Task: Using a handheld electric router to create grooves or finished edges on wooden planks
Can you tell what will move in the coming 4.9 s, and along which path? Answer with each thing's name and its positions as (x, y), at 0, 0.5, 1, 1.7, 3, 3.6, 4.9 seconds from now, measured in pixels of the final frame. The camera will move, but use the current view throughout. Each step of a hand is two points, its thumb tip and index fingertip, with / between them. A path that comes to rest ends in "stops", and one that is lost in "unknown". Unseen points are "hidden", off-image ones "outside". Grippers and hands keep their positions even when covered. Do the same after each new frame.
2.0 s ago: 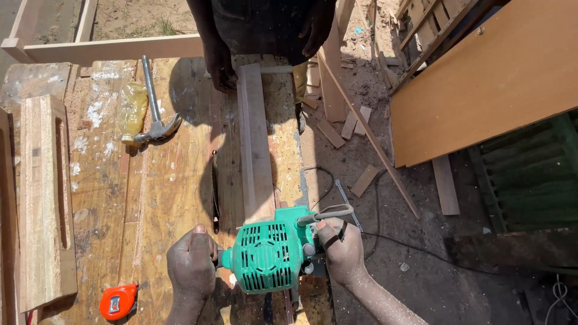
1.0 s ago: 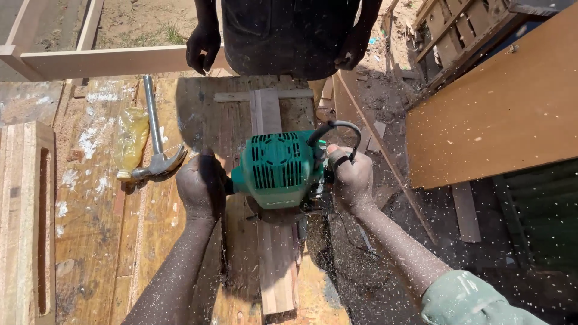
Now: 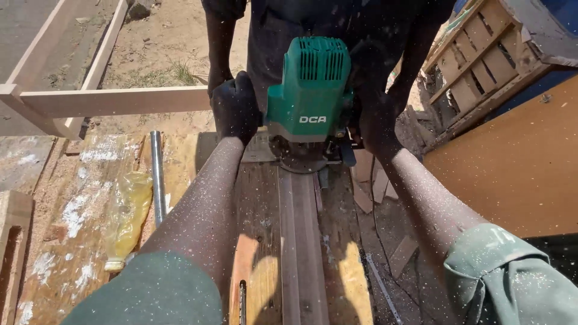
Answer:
green electric router: (311, 97) (316, 142) outside outside (317, 108) outside outside
left hand: (243, 75)/(251, 102) (238, 110)/(236, 141) outside outside (242, 86)/(256, 105) (237, 303)/outside unknown
right hand: (352, 85)/(351, 102) (376, 123)/(382, 146) outside outside (358, 96)/(359, 114) (424, 299)/outside outside

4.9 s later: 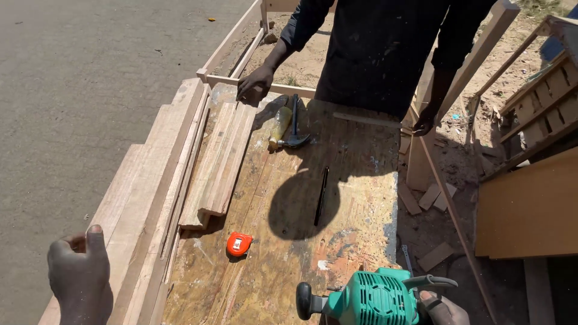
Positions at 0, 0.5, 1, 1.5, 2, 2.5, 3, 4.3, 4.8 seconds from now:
green electric router: (372, 301) (383, 308) (378, 312) (379, 305) (380, 303) (369, 313) (361, 320) (381, 227) (374, 219)
wooden plank with a mortise slot: (107, 217) (127, 193) (150, 168) (342, 185) (361, 199) (362, 202) (360, 182) stops
right hand: (425, 289)/(421, 293) (433, 291)/(420, 295) (428, 293)/(433, 316) (428, 299)/(404, 298) (427, 305)/outside unknown

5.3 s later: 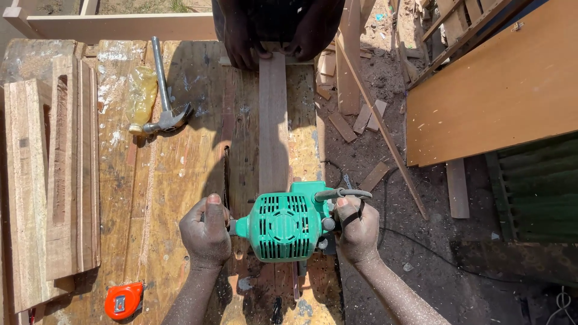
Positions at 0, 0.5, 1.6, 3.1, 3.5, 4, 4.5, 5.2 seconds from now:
green electric router: (284, 226) (282, 157) (279, 0) (285, 220) (289, 315) (284, 254) (264, 103) (262, 8)
left hand: (212, 191)/(226, 221) (215, 129)/(226, 156) outside/(225, 10) (199, 198)/(215, 228) (196, 279)/(207, 309) (203, 229)/(213, 255) (200, 80)/(213, 105) outside/(209, 17)
right hand: (341, 196)/(338, 218) (329, 134)/(330, 161) outside/(318, 6) (341, 195)/(336, 217) (351, 278)/(351, 305) (341, 226)/(338, 249) (311, 78)/(311, 103) outside/(316, 14)

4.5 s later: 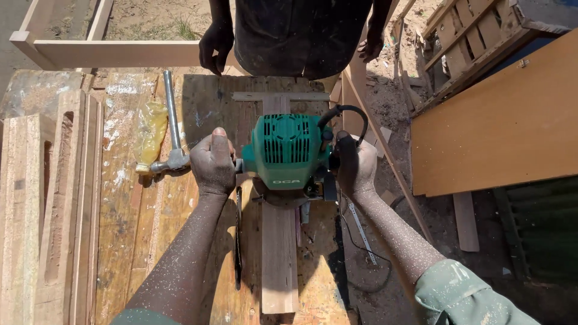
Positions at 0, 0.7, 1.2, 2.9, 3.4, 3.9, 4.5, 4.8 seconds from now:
green electric router: (285, 153) (281, 54) (285, 118) hidden outside outside outside (327, 305)
left hand: (219, 129)/(231, 154) (220, 33)/(227, 61) (218, 92)/(232, 118) outside outside outside (230, 315)/outside (233, 277)/(243, 314)
right hand: (336, 129)/(334, 153) (329, 36)/(335, 60) (334, 96)/(332, 124) unknown

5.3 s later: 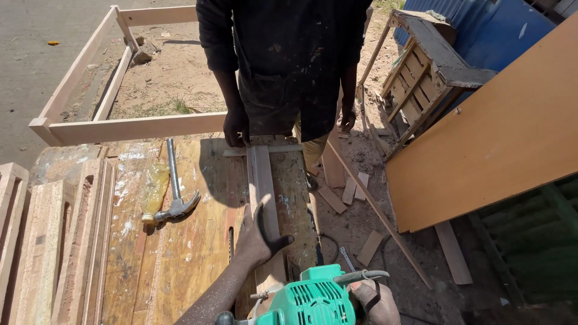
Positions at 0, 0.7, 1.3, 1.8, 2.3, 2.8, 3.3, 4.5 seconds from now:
green electric router: (312, 302) (330, 311) (315, 297) (301, 286) (308, 302) (296, 228) (283, 159) (285, 145)
wooden plank with a mortise slot: (265, 217) (274, 215) (292, 235) stops
left hand: (293, 238)/(262, 202) (277, 223)/(271, 217) (247, 280)/(256, 308) (234, 279)/(245, 310) (240, 281)/(251, 310) (237, 211)/(249, 235) (236, 145)/(244, 164) (237, 132)/(245, 151)
right hand: (356, 279)/(351, 290) (371, 276)/(369, 297) (361, 262)/(363, 291) (363, 283)/(370, 313) (357, 267)/(358, 292) (334, 204)/(332, 226) (317, 142)/(315, 159) (317, 132)/(316, 150)

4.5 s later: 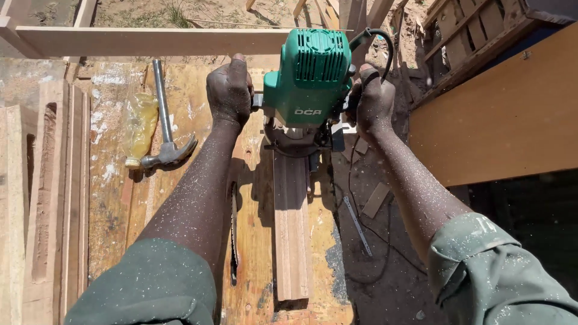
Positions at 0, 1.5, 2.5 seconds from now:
green electric router: (310, 83) (321, 313) (305, 36)
left hand: (242, 56)/(252, 86) (232, 281)/(244, 310) (247, 9)/(257, 36)
right hand: (358, 67)/(352, 95) (387, 277)/(376, 302) (346, 25)/(340, 47)

